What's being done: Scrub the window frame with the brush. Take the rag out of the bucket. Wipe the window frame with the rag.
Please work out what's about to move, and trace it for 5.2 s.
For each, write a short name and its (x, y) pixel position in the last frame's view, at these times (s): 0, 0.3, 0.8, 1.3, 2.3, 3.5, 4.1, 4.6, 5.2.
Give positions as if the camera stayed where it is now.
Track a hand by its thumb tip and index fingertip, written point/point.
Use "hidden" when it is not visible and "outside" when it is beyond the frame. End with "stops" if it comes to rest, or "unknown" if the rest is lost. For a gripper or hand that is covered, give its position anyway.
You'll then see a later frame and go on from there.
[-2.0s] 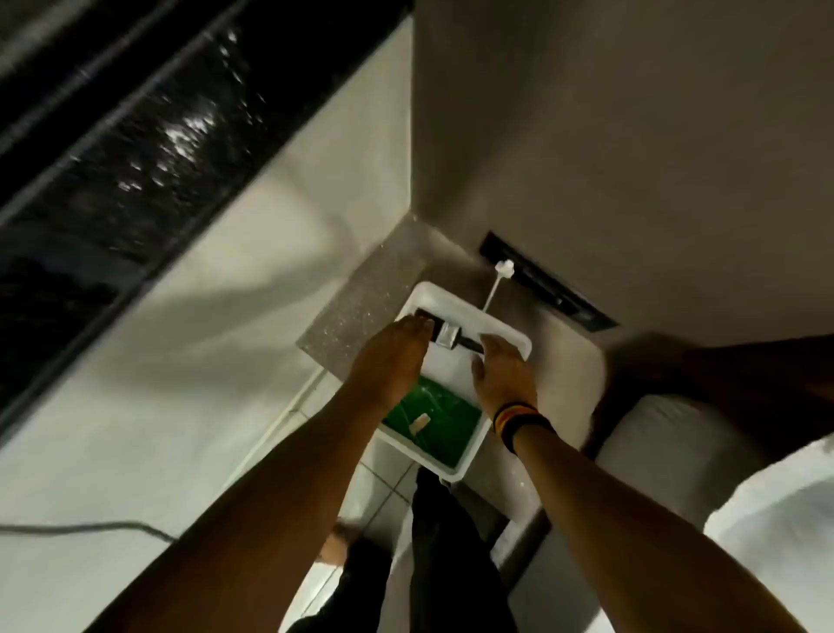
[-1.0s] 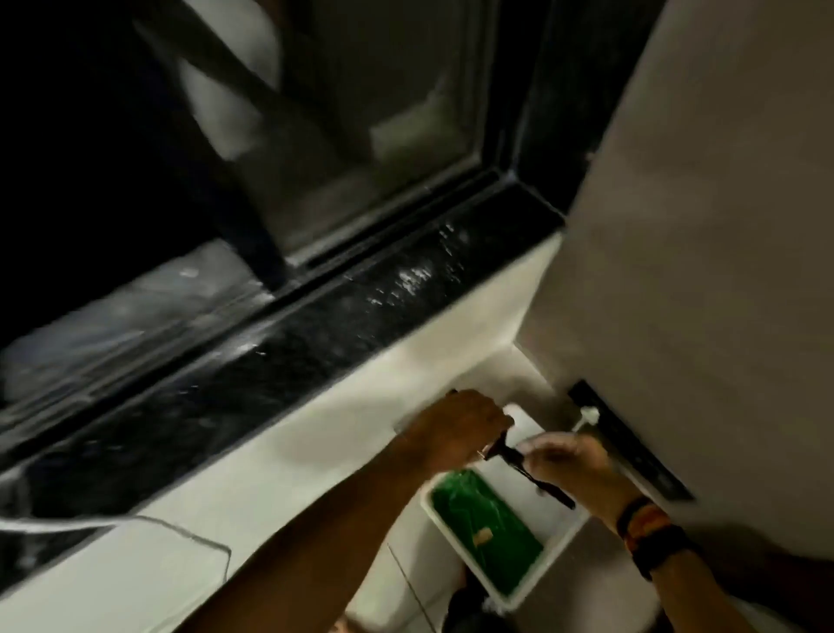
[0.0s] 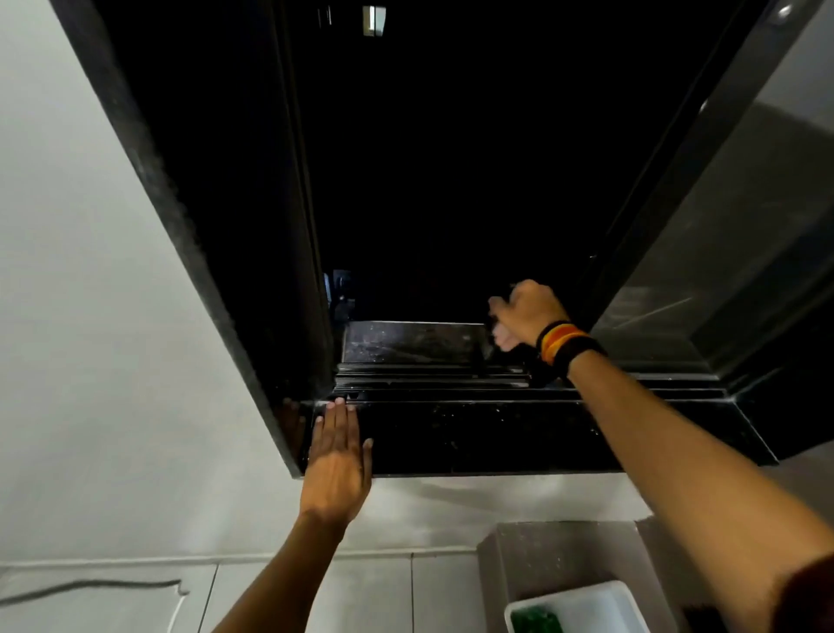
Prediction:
black paint brush with metal band: (485, 347) (411, 344) (413, 341) (518, 391) (548, 430) stops
green rag: (536, 620) (536, 620) (536, 620) (536, 620) outside (510, 422) (457, 393) (466, 404) (578, 430)
left hand: (368, 438)/(348, 403) (364, 437)/(344, 403) (363, 439)/(342, 402) (423, 443)/(415, 399) outside/(584, 615) (507, 472)/(502, 440) (368, 434)/(349, 397) (366, 434)/(347, 399) (461, 443)/(472, 404)
right hand: (494, 302)/(504, 329) (429, 315)/(430, 333) (410, 300)/(421, 321) (566, 372)/(557, 392) outside (522, 380)/(518, 342) (427, 406)/(430, 365) (460, 401)/(469, 363) (597, 437)/(586, 405)

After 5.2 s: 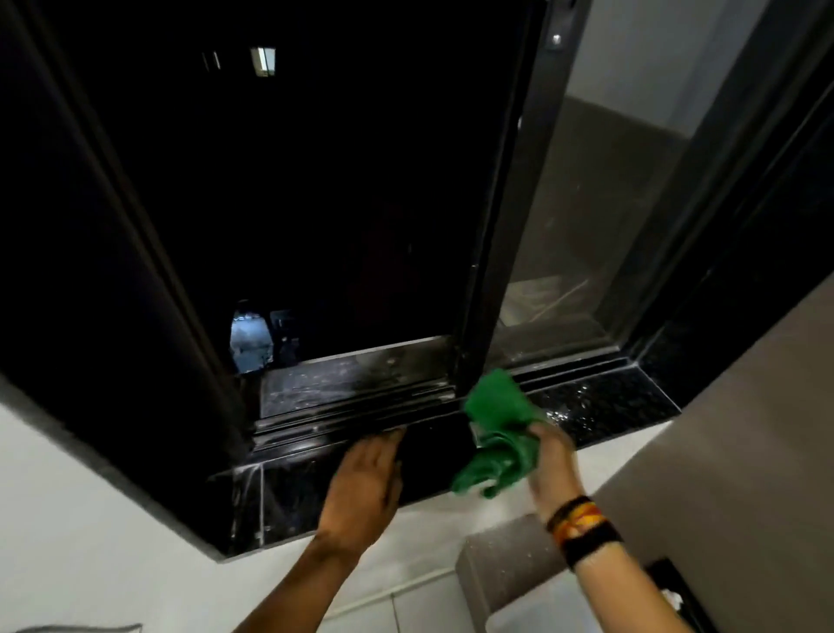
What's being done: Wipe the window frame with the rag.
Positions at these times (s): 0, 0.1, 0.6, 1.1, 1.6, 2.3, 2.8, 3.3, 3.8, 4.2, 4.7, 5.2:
black paint brush with metal band: (482, 436) (482, 436) (479, 433) (453, 419) (573, 415) (585, 403) stops
green rag: (499, 433) (593, 437) (652, 406) (509, 469) (504, 473) (472, 454) (325, 477) (305, 474) (287, 478) (297, 493) (336, 570) outside
left hand: (395, 474)/(399, 431) (459, 463)/(463, 431) (485, 446)/(470, 423) (463, 445)/(448, 415) (526, 450)/(517, 412) (435, 456)/(441, 422) (309, 499)/(293, 468) (306, 506)/(289, 464) (301, 503)/(260, 454) (288, 555)/(258, 483) (294, 608)/(305, 545) (510, 598)/(500, 593)
right hand: (519, 434)/(504, 406) (609, 429)/(605, 402) (618, 384)/(636, 369) (453, 453)/(451, 423) (608, 397)/(604, 405) (432, 512)/(462, 453) (334, 528)/(317, 472) (334, 485)/(306, 464) (323, 491)/(291, 456) (340, 496)/(301, 469) (377, 551)/(343, 544) outside

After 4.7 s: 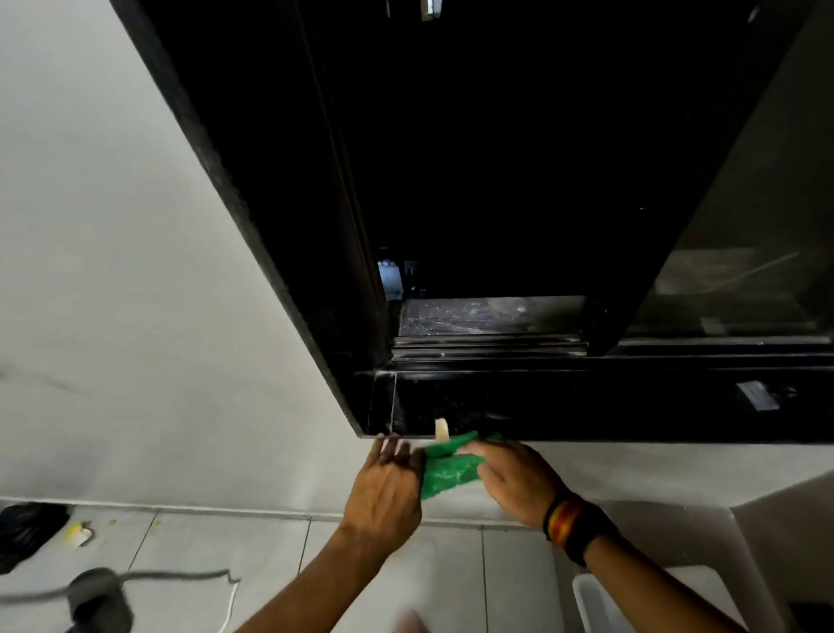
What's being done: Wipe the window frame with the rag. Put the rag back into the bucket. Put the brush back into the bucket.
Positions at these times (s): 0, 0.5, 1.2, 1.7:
green rag: (448, 466) (641, 602) outside outside
left hand: (409, 485)/(423, 442) (608, 558)/(598, 551) (709, 569)/(734, 546) (758, 421)/(744, 391)
right hand: (484, 465)/(455, 451) outside/(666, 627) (750, 628)/(758, 611) (814, 422)/(790, 391)

